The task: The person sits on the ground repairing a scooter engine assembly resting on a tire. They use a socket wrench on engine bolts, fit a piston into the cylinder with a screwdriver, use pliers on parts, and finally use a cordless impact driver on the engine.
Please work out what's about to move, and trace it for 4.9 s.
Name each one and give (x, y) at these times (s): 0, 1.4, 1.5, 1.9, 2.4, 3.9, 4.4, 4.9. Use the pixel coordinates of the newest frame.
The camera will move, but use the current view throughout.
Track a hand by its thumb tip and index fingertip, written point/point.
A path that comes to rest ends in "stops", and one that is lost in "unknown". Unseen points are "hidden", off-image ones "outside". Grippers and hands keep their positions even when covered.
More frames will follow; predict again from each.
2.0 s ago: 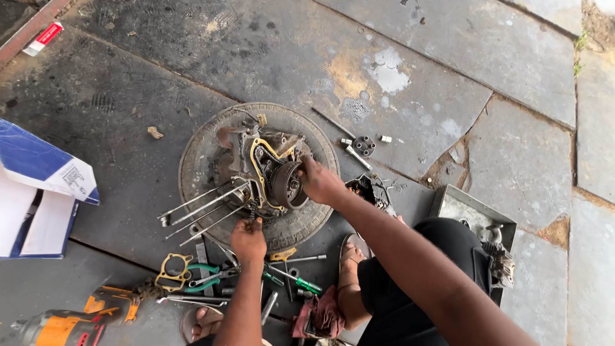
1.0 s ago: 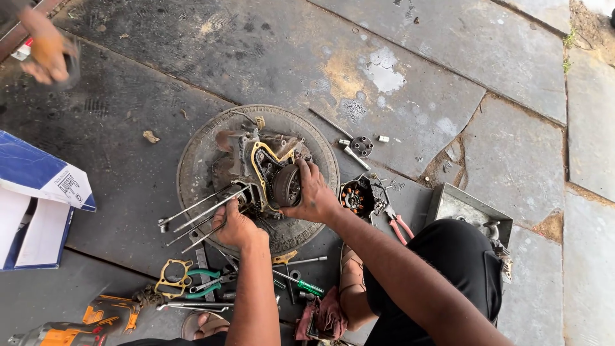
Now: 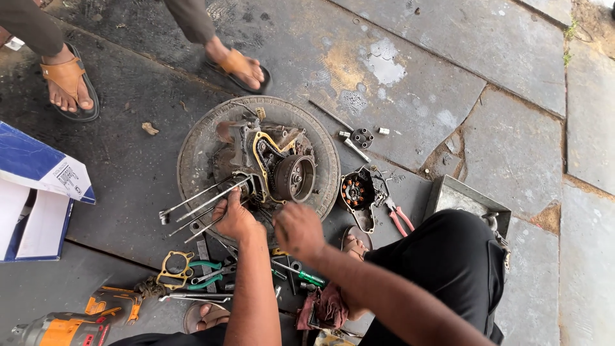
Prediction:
timing chain: (266, 216) (247, 226) (245, 231) (243, 227) (243, 229) (262, 215) stops
dark red rag: (323, 309) (323, 309) (323, 309) (323, 309) (323, 309) (323, 309) (315, 316) (311, 287)
left hand: (233, 189)/(224, 200) (239, 195)/(242, 190) (233, 208)/(247, 186) (231, 204)/(249, 184) (225, 200)/(236, 193) (218, 266)/(205, 264) (303, 309)/(292, 301) (309, 267)/(302, 263)
right hand: (277, 223)/(279, 215) (239, 293)/(229, 250) (237, 299)/(223, 255) (231, 304)/(220, 256) (234, 308)/(221, 260) (271, 228)/(278, 231) (314, 288)/(318, 285) (304, 257)/(297, 268)

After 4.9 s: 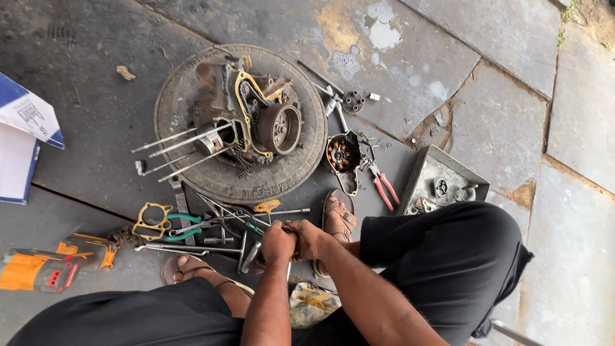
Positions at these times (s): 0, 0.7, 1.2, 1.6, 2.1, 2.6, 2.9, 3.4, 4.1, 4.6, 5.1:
dark red rag: (291, 245) (294, 242) (269, 268) stops
bare steel long-nose pliers: hidden hidden (221, 225) (222, 232) (166, 232) (178, 159) (190, 152) (197, 145) hidden hidden hidden
left hand: (292, 232)/(286, 228) (298, 232)/(288, 228) (232, 224)/(219, 235) (230, 229)/(231, 238) (188, 243)/(177, 237) (174, 211)/(148, 156) (162, 174)/(159, 161) (165, 168)/(167, 154) (179, 161)/(171, 149) (171, 157)/(168, 146) (167, 166)/(175, 158)
right hand: (288, 222)/(280, 232) (291, 238)/(291, 243) (268, 241)/(277, 242) (249, 210)/(250, 213) (217, 173)/(220, 162) (199, 157)/(203, 149) (196, 160)/(200, 157) (196, 168)/(206, 151) (199, 167)/(198, 158) (199, 165)/(198, 155) (198, 167)/(196, 151)

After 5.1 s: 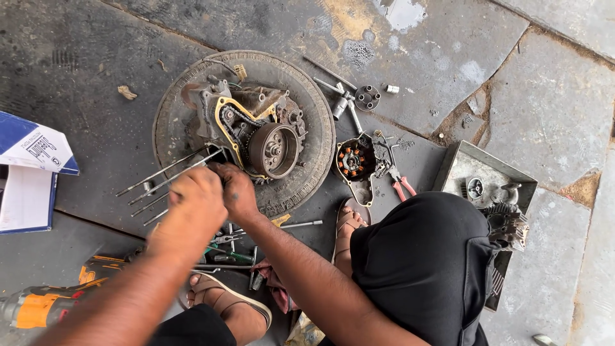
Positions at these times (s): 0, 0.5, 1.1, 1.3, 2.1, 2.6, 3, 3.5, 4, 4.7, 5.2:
scooter engine assembly: (246, 131) (248, 130) (252, 133) (254, 132) (251, 132) (252, 131) (253, 131) (252, 130) (257, 130) (257, 118) (257, 118)
bare steel long-nose pliers: hidden hidden hidden (208, 166) (207, 165) (201, 169) (205, 169) (203, 170) (206, 174) (216, 241) (273, 219)
left hand: (174, 191)/(181, 182) (180, 181)/(176, 175) (181, 170)/(181, 165) (176, 165)/(178, 161) (171, 192)/(177, 179) (169, 190)/(171, 176) (170, 189)/(170, 179) (174, 192)/(179, 178) (180, 195)/(188, 174) (236, 235)/(233, 250) (289, 230)/(277, 232)
right hand: (211, 181)/(208, 165) (215, 181)/(214, 169) (214, 181)/(215, 171) (215, 179)/(217, 170) (213, 177)/(216, 168) (214, 176)/(216, 168) (216, 174)/(218, 166) (215, 174)/(218, 165) (220, 172)/(221, 165) (273, 205)/(275, 205) (316, 169)/(317, 170)

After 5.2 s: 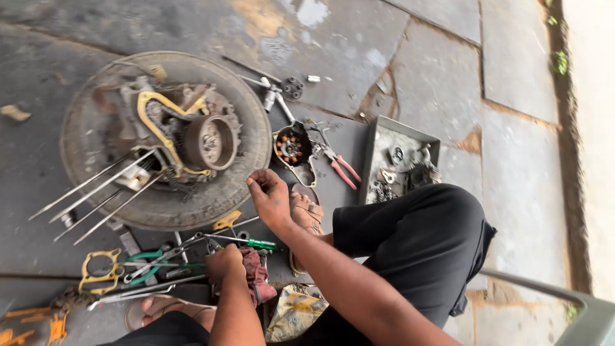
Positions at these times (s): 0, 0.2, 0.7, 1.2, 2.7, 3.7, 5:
scooter engine assembly: (168, 132) (168, 132) (168, 132) (168, 132) (160, 158) (152, 163) (150, 185)
bare steel long-nose pliers: (213, 246) (218, 246) (212, 253) (185, 263) (187, 269) hidden hidden
green-handled screwdriver: (250, 243) (250, 243) (250, 243) (250, 243) (250, 243) (250, 243) (165, 256)
left hand: (234, 253)/(220, 259) (240, 251)/(218, 261) (233, 259)/(216, 267) (207, 266)/(184, 276) (209, 277)/(186, 281) (211, 257)/(209, 247) (164, 255)/(163, 258)
right hand: (251, 181)/(253, 182) (251, 170)/(253, 171) (235, 145)/(236, 140) (236, 207)/(244, 205) (157, 209)/(150, 188) (133, 216)/(157, 194) (189, 281)/(184, 270)

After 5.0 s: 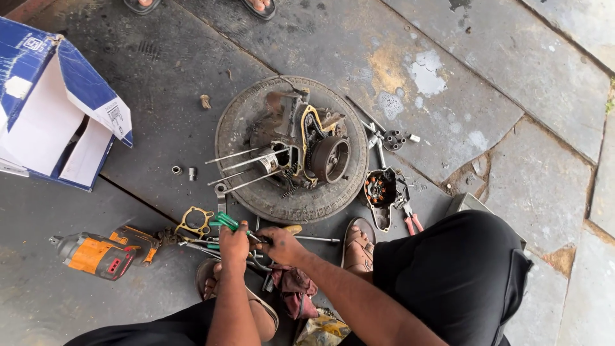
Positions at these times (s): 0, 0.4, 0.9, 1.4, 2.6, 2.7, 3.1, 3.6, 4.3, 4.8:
scooter engine assembly: (300, 144) (300, 144) (300, 144) (300, 144) (307, 139) (309, 141) (308, 143) (308, 148) (313, 145) (313, 145)
green-handled screwdriver: (235, 226) (204, 246) (200, 243) (179, 173) (221, 156) (222, 155) (224, 154) (225, 149) (223, 143) (215, 150)
left hand: (244, 220)/(241, 223) (218, 241)/(209, 251) (206, 232)/(206, 242) (176, 171)/(173, 172) (220, 161)/(223, 162) (221, 159)/(224, 161) (223, 158)/(227, 160) (226, 154)/(207, 151) (226, 151)/(210, 147) (213, 169)/(204, 167)
right hand: (258, 249)/(256, 239) (263, 241)/(265, 242) (259, 218)/(261, 219) (289, 205)/(291, 198) (273, 185)/(288, 173) (274, 184)/(288, 174) (272, 186)/(285, 177) (272, 189)/(287, 179) (236, 156)/(237, 146) (231, 167)/(237, 176)

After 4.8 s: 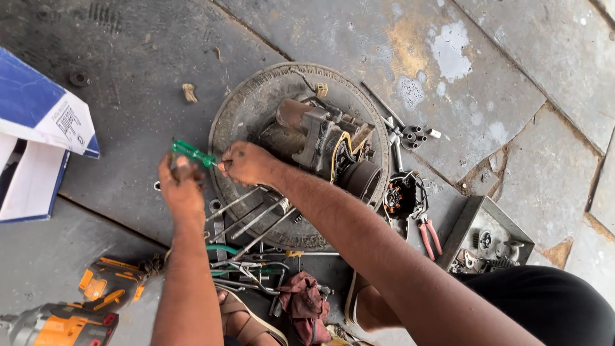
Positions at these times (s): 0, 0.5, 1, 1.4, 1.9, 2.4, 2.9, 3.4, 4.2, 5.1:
green-handled screwdriver: (206, 160) (201, 155) (203, 154) (209, 152) (222, 157) (221, 145) (215, 142) (218, 144) (223, 140) (218, 144)
green-handled pliers: (228, 259) (228, 261) (136, 166) (120, 124) (176, 140) (136, 128) (143, 122) (155, 121) (150, 115) (124, 101)
left hand: (195, 164)/(182, 159) (222, 261)/(214, 264) (149, 178)/(162, 179) (145, 149)/(136, 137) (187, 175)/(194, 167) (158, 155)/(159, 147) (159, 148)/(159, 137) (159, 155)/(169, 136) (168, 143)/(171, 134) (143, 127)/(147, 121)
right hand: (220, 166)/(227, 176) (217, 165)/(223, 175) (221, 164)/(226, 168) (227, 164)/(230, 170) (239, 174)/(239, 169) (242, 162)/(242, 169) (242, 161)/(238, 166) (240, 163)/(241, 170) (247, 163)/(245, 166) (240, 163)/(242, 169)

